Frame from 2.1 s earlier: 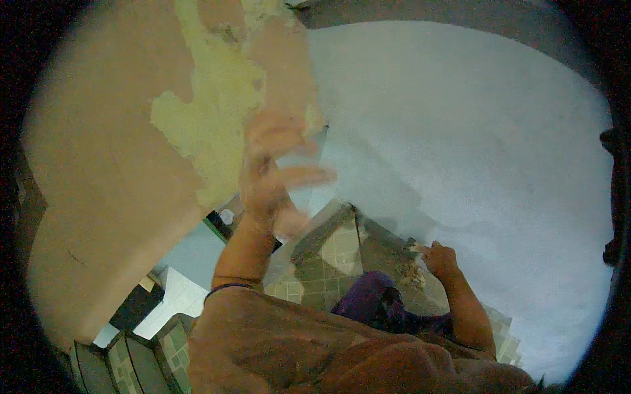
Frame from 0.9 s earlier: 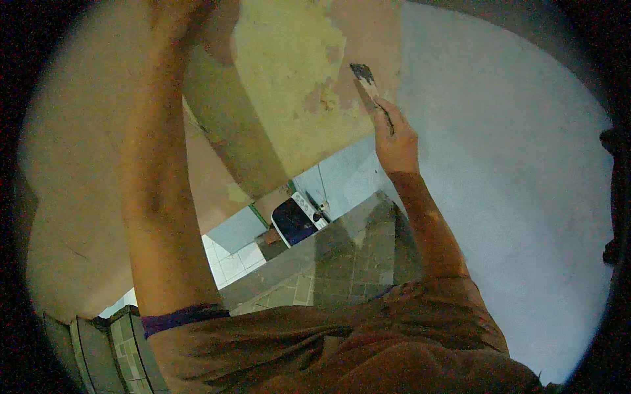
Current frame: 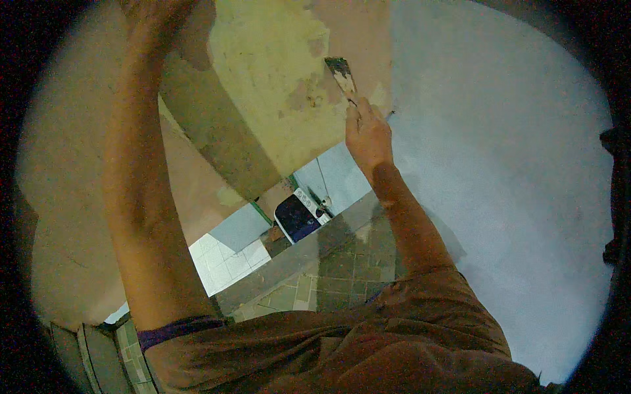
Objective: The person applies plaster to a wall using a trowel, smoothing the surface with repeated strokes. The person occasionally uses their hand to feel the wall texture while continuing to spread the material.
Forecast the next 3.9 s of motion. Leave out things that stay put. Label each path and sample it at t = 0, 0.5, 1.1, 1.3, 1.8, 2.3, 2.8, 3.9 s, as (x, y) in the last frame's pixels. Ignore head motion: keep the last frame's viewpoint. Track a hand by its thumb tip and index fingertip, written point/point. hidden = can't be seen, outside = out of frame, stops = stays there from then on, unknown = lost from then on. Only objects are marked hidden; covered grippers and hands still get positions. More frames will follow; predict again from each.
metal putty knife: (348, 90) (346, 96) (346, 96) (349, 82) (348, 85) (351, 64) (351, 71) (347, 101)
right hand: (352, 111)/(350, 98) (348, 118)/(347, 101) (347, 115)/(347, 101) (349, 110)/(349, 96) (351, 97)/(350, 85) (351, 89)/(350, 78) (353, 93)/(352, 81) (350, 124)/(349, 111)

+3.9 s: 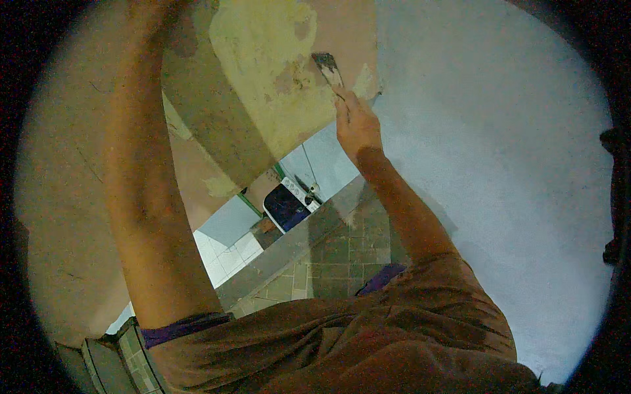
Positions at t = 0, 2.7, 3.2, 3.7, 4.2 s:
metal putty knife: (334, 81) (334, 74) (330, 68) (318, 77) (327, 62)
right hand: (338, 104)/(336, 91) (335, 95)/(333, 79) (330, 95)/(326, 75) (318, 102)/(316, 82) (323, 91)/(322, 71)

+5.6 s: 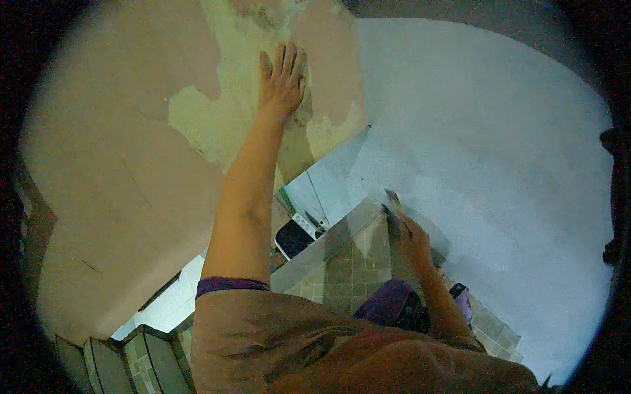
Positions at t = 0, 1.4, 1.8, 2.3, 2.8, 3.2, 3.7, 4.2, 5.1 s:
metal putty knife: (399, 211) (445, 277) (399, 231) (352, 145) (325, 85) (305, 61) (292, 57) (294, 61) (295, 42)
right hand: (401, 225)/(400, 213) (441, 293)/(447, 277) (403, 256)/(406, 240) (361, 168)/(362, 149) (330, 107)/(330, 94) (300, 87)/(307, 70) (296, 85)/(295, 69) (297, 82)/(294, 65) (296, 69)/(294, 55)

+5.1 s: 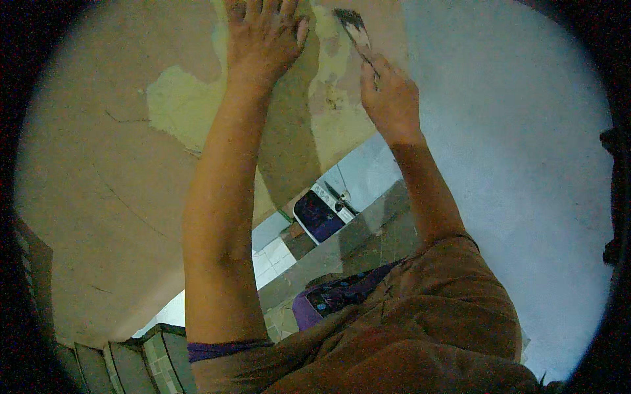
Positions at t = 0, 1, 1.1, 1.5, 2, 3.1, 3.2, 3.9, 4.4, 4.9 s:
metal putty knife: (362, 41) (364, 31) (363, 40) (363, 44) (360, 20) (365, 23) (365, 24) (364, 14) (367, 19) (365, 20)
left hand: (302, 17)/outside (312, 14)/outside (311, 14)/outside (310, 16)/outside (311, 12)/outside stops
right hand: (364, 73)/(360, 56) (372, 61)/(368, 44) (370, 64)/(366, 47) (369, 66)/(364, 50) (366, 53)/(362, 38) (374, 56)/(368, 41) (373, 55)/(368, 40) (371, 41)/(367, 27) (370, 42)/(368, 29) (365, 41)/(366, 30)

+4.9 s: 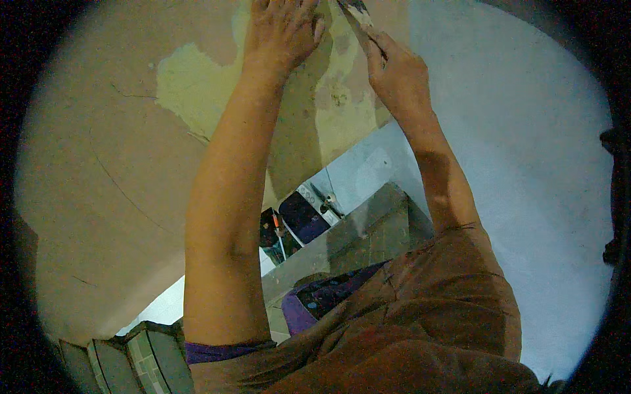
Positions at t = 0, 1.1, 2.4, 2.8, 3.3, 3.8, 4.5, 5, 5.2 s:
metal putty knife: (367, 25) (374, 59) (364, 53) (364, 61) (362, 46) (362, 44) (420, 197) (377, 212) (348, 205)
left hand: (319, 15)/outside (318, 15)/outside (310, 13)/outside (310, 16)/outside (311, 17)/outside (311, 16)/outside (337, 100)/(349, 67) (296, 190)/(280, 171) (314, 204)/(321, 199)
right hand: (365, 45)/(367, 34) (378, 85)/(373, 63) (370, 81)/(366, 65) (367, 84)/(366, 68) (364, 71)/(360, 56) (364, 72)/(363, 55) (426, 218)/(426, 204) (392, 238)/(391, 220) (363, 231)/(363, 208)

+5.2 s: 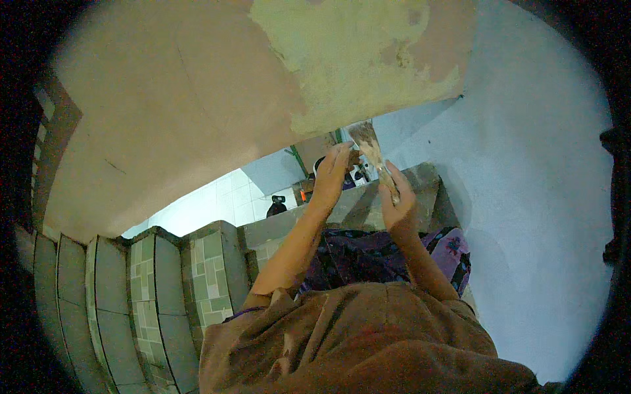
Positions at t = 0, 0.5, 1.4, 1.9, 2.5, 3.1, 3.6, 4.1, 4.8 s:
metal putty knife: (375, 158) (332, 158) (332, 152) (332, 151) (328, 151) (324, 142) (327, 149) (325, 147) (323, 146)
left hand: (343, 147)/(352, 146) (318, 144)/(325, 146) (319, 141)/(327, 144) (318, 141)/(327, 144) (316, 143)/(324, 146) (312, 134)/(320, 137) (314, 139)/(324, 145) (312, 135)/(322, 139) (311, 132)/(321, 136)
right hand: (381, 186)/(387, 165) (336, 184)/(330, 189) (334, 182)/(329, 174) (333, 180)/(330, 172) (329, 186)/(328, 167) (327, 169)/(324, 158) (329, 182)/(329, 170) (330, 173)/(324, 168) (328, 165)/(319, 165)

